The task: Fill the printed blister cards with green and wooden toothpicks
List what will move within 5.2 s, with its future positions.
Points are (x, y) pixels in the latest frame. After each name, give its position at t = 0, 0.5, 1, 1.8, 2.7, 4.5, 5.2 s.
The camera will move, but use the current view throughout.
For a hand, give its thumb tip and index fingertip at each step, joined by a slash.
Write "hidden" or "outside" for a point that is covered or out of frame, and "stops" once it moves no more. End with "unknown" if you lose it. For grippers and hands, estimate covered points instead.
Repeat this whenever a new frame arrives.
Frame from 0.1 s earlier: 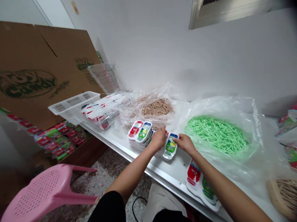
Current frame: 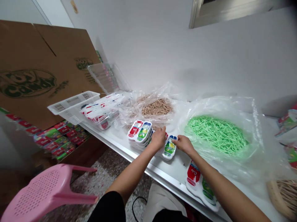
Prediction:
red and green printed blister card: (200, 181) (200, 181) (200, 174) (223, 177) (193, 150) (212, 113) (213, 114)
left hand: (165, 136)/(165, 128) (187, 153)/(181, 148) (194, 163)/(195, 166) (231, 176)/(227, 168) (200, 142)/(197, 142) unknown
right hand: (173, 140)/(177, 143) (187, 133)/(187, 135) (213, 157)/(213, 150) (231, 163)/(229, 167) (208, 133)/(208, 130) (226, 119)/(215, 119) (218, 131)/(220, 133)

